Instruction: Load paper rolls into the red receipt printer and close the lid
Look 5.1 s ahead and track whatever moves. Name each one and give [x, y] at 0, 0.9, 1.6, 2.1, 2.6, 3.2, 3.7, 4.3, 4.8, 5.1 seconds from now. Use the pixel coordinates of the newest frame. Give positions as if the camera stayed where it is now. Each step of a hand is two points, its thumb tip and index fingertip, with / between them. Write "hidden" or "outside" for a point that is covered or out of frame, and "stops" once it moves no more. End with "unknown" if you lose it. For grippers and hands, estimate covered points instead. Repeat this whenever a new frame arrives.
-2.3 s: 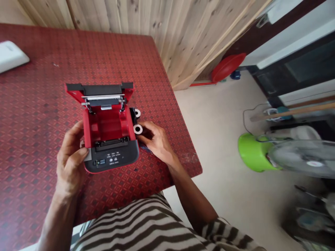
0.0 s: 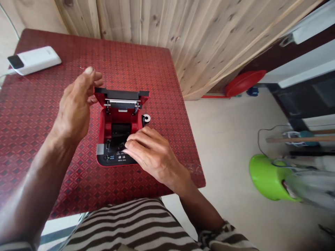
black and red receipt printer lid: [122, 98] [122, 121] [121, 97] stops
black paper roll with white end: [121, 130] hidden hidden hidden hidden [113, 128] [114, 127] [115, 129] [160, 134] [151, 138]
left hand: [94, 70]/[102, 77] [113, 135]/[108, 110] [108, 137]/[103, 114] [102, 148]/[98, 123] [104, 144]/[102, 122] [94, 129]/[95, 117] [99, 127]/[103, 119] stops
right hand: [127, 147]/[127, 151] [126, 154]/[127, 156] unknown

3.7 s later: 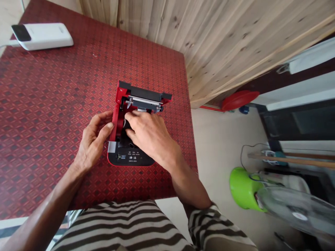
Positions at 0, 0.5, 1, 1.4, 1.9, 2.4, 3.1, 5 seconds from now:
black paper roll with white end: [127, 125] [131, 129] [176, 140] [163, 141] [169, 138] [159, 139] stops
black paper roll with white end: [158, 121] [158, 121] [158, 121] [158, 121] [158, 121] [158, 121] [188, 122] [135, 128]
right hand: [131, 123]/[126, 123] [132, 128]/[126, 125] [169, 145]/[172, 136] [157, 147]/[156, 136] [163, 142]/[160, 132] [158, 144]/[158, 129] [177, 128]/[177, 118] [137, 145]/[130, 146]

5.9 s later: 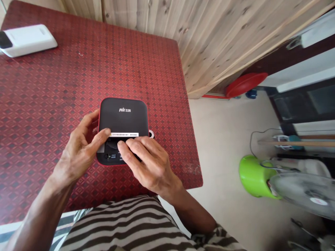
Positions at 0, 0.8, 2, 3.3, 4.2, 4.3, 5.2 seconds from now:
black and red receipt printer lid: [124, 118] [125, 91] stops
black paper roll with white end: [151, 135] [151, 135] [151, 135] [151, 135] [139, 134] [122, 131] [116, 125]
left hand: [112, 129]/[107, 110] [104, 145]/[100, 118] [101, 126]/[101, 112] [103, 127]/[101, 113] [104, 127]/[102, 115] [103, 127]/[102, 116] [102, 129]/[102, 117]
right hand: [125, 150]/[120, 145] [153, 146]/[149, 140] unknown

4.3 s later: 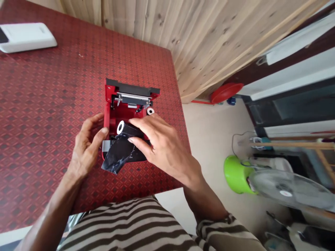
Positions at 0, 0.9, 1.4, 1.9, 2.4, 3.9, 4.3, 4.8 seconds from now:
black and red receipt printer lid: [132, 93] [132, 93] [132, 93] [129, 118] [131, 117] [132, 91] stops
black paper roll with white end: [129, 130] [119, 124] [128, 125] hidden hidden [121, 123] [128, 125] [161, 134]
right hand: [132, 137]/[128, 126] [125, 126]/[120, 127] [134, 144]/[128, 146] [137, 151]/[131, 149] [138, 149]/[132, 147] [122, 122]/[120, 126] [128, 127]/[126, 123] [158, 140]/[158, 131]

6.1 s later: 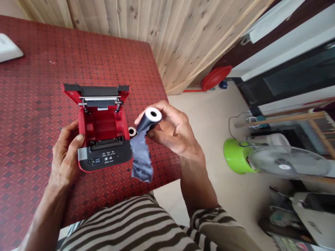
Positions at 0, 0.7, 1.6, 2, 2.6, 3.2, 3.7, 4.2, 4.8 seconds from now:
black and red receipt printer lid: [97, 95] [97, 95] [97, 95] [100, 107] [103, 122] [104, 122] [103, 110] [98, 95] [98, 95]
black paper roll with white end: [149, 120] [101, 128] [102, 130] [104, 132] hidden hidden [106, 135] [97, 130] [100, 128]
right hand: [144, 133]/[142, 118] [107, 125]/[103, 127] [106, 151]/[102, 154] [110, 151]/[104, 148] [112, 152]/[105, 150] [140, 141]/[132, 138] [141, 138]/[133, 135] [100, 127]/[98, 129] [101, 130]/[96, 127]

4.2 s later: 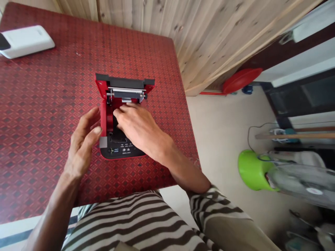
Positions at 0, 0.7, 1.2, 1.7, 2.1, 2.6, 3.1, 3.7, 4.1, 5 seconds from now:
black and red receipt printer lid: [125, 86] [125, 86] [125, 86] [125, 86] [125, 86] [125, 86] [125, 86] [124, 87] [125, 111] [124, 113]
black paper roll with white end: [150, 129] [150, 129] [150, 129] [150, 129] [152, 125] [121, 122] [116, 120] [123, 121] hidden hidden
black paper roll with white end: [116, 121] [122, 119] [168, 91] [147, 105] stops
right hand: [119, 118]/[116, 120] [122, 121]/[118, 118] [163, 90]/[170, 87] [145, 113]/[148, 101] [148, 131]/[146, 125] [127, 124]/[121, 124] [123, 118]/[120, 120] [130, 141]/[124, 143] [132, 144]/[128, 147] [128, 149]/[129, 147]

